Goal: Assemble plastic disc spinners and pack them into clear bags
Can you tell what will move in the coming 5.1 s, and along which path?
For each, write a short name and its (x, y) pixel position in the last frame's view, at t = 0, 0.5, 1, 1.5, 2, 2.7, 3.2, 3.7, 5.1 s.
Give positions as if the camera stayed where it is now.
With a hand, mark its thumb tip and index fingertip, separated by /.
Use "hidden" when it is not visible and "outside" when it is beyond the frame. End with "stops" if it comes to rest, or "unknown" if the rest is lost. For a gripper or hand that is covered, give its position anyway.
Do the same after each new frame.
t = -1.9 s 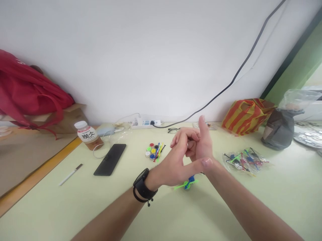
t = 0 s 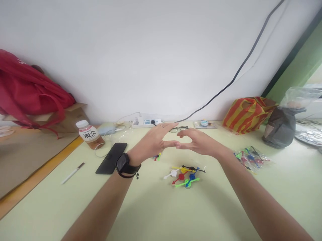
clear plastic bag: hidden (193, 147) (194, 145) (184, 135) (180, 138) (179, 133) (179, 138) (178, 139) (174, 155)
left hand: (181, 142)/(182, 126) (170, 136)/(171, 133) (174, 142)/(173, 141) (181, 139)/(179, 135) (170, 134)/(170, 139) (168, 132)/(167, 135) (171, 134)/(169, 137) (169, 125)/(178, 128) (171, 140)/(179, 134)
right hand: (177, 146)/(177, 139) (188, 138)/(190, 141) (195, 140)/(191, 135) (194, 126)/(196, 124) (194, 129)/(196, 129) (197, 131)/(197, 131) (205, 143)/(187, 136) (203, 136)/(175, 134) (211, 174)/(171, 163)

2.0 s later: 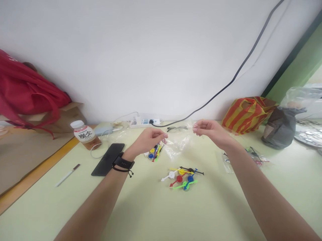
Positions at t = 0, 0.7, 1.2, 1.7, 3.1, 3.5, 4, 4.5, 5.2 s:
clear plastic bag: (178, 139) (177, 135) (177, 140) (176, 141) (172, 159) (172, 171) (163, 153) (164, 151) (167, 146)
left hand: (168, 135)/(168, 140) (165, 134)/(164, 136) (169, 135)/(167, 138) (166, 126)/(176, 129) (169, 143)/(178, 136) (179, 191)/(194, 152) (171, 160)/(180, 151) (169, 155)/(178, 144) (166, 153)/(176, 135)
right hand: (193, 131)/(194, 130) (196, 133)/(195, 132) (204, 146)/(186, 138) (202, 138)/(173, 136) (210, 182)/(168, 167) outside/(177, 201) (187, 156)/(174, 154) (186, 148)/(177, 150) (191, 132)/(187, 140)

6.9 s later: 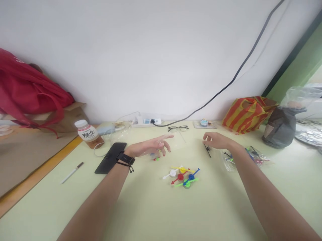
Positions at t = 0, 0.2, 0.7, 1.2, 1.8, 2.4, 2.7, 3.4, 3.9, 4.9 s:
black arrow spinner: (207, 149) (206, 148) (198, 129) (188, 131) (175, 148) (158, 155) (157, 155) (158, 154) (160, 157) (162, 157)
yellow arrow spinner: (183, 171) (183, 171) (183, 171) (183, 171) (183, 171) (183, 171) (185, 162) (193, 129) (183, 138) (178, 143)
left hand: (165, 145)/(174, 137) (165, 145)/(173, 138) (165, 145)/(174, 137) (166, 147)/(176, 138) (170, 150)/(180, 139) (165, 145)/(176, 139) (162, 137)/(175, 138) (165, 137)/(177, 141) (167, 135)/(179, 141) (168, 135)/(182, 142)
right hand: (204, 143)/(204, 142) (205, 148)/(202, 143) (199, 126)/(199, 127) (198, 128)/(196, 129) (187, 134)/(185, 136) (176, 170)/(175, 169) (182, 158)/(177, 157) (204, 128)/(202, 129) (196, 135)/(194, 137) (186, 137)/(182, 139)

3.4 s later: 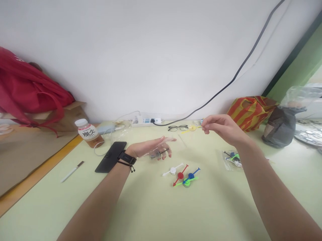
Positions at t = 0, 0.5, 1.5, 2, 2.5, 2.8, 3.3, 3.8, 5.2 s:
clear plastic bag: (168, 146) (169, 147) (170, 148) (171, 146) (171, 148) (170, 148) (169, 145) (168, 136) (178, 142)
black arrow spinner: (158, 153) (161, 156) (162, 156) (164, 156) (164, 154) (165, 154) (164, 152) (160, 146) hidden
yellow arrow spinner: (194, 128) (183, 137) (178, 142) (171, 146) (172, 148) (172, 148) (169, 147) (164, 138) (183, 147)
white arrow spinner: (173, 170) (173, 170) (173, 170) (173, 170) (173, 170) (173, 170) (173, 170) (173, 170) (196, 121)
left hand: (166, 136)/(177, 140) (167, 134)/(180, 140) (168, 134)/(182, 142) (165, 129)/(184, 138) (169, 131)/(184, 140) (171, 133)/(184, 141) (172, 132)/(184, 140) (167, 132)/(170, 137) (185, 153)/(183, 146)
right hand: (204, 127)/(202, 128) (197, 134)/(194, 136) (186, 136)/(182, 138) (182, 133)/(180, 144) (180, 149)/(177, 146) (185, 148)/(183, 146) (189, 141)/(185, 143) (195, 135)/(190, 133) (195, 122)/(193, 124)

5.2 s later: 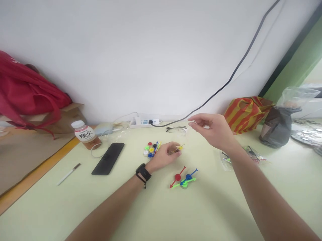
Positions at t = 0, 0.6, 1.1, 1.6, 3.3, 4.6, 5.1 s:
white arrow spinner: (192, 123) (178, 141) (175, 145) (177, 149) stops
red arrow spinner: (178, 177) (178, 177) (178, 177) (178, 177) (189, 133) (186, 142) (185, 141)
left hand: (182, 154)/(181, 147) (183, 156)/(182, 149) (180, 155)/(180, 149) (183, 155)/(180, 143) (182, 153)/(180, 150) (182, 155)/(179, 153) (182, 155)/(177, 154)
right hand: (191, 123)/(190, 125) (184, 134)/(181, 136) (182, 136)/(181, 141) (181, 131)/(187, 140) (195, 131)/(194, 135) (194, 138)/(189, 140) (190, 141)/(188, 140)

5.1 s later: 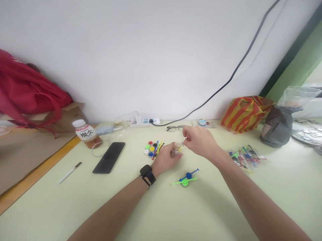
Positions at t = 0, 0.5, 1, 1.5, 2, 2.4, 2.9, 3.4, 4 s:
red arrow spinner: (185, 140) (183, 143) (183, 145) (187, 146) (184, 143) (178, 150) stops
blue arrow spinner: (189, 175) (189, 175) (189, 175) (189, 175) (189, 175) (189, 175) (188, 176) (187, 145) (185, 125)
right hand: (190, 140)/(188, 139) (186, 143)/(185, 145) (188, 142)/(188, 147) (190, 141)/(191, 147) (187, 136)/(186, 140) (187, 136)/(184, 136) (193, 177)/(189, 177) (189, 149)/(191, 149) (187, 124)/(190, 129)

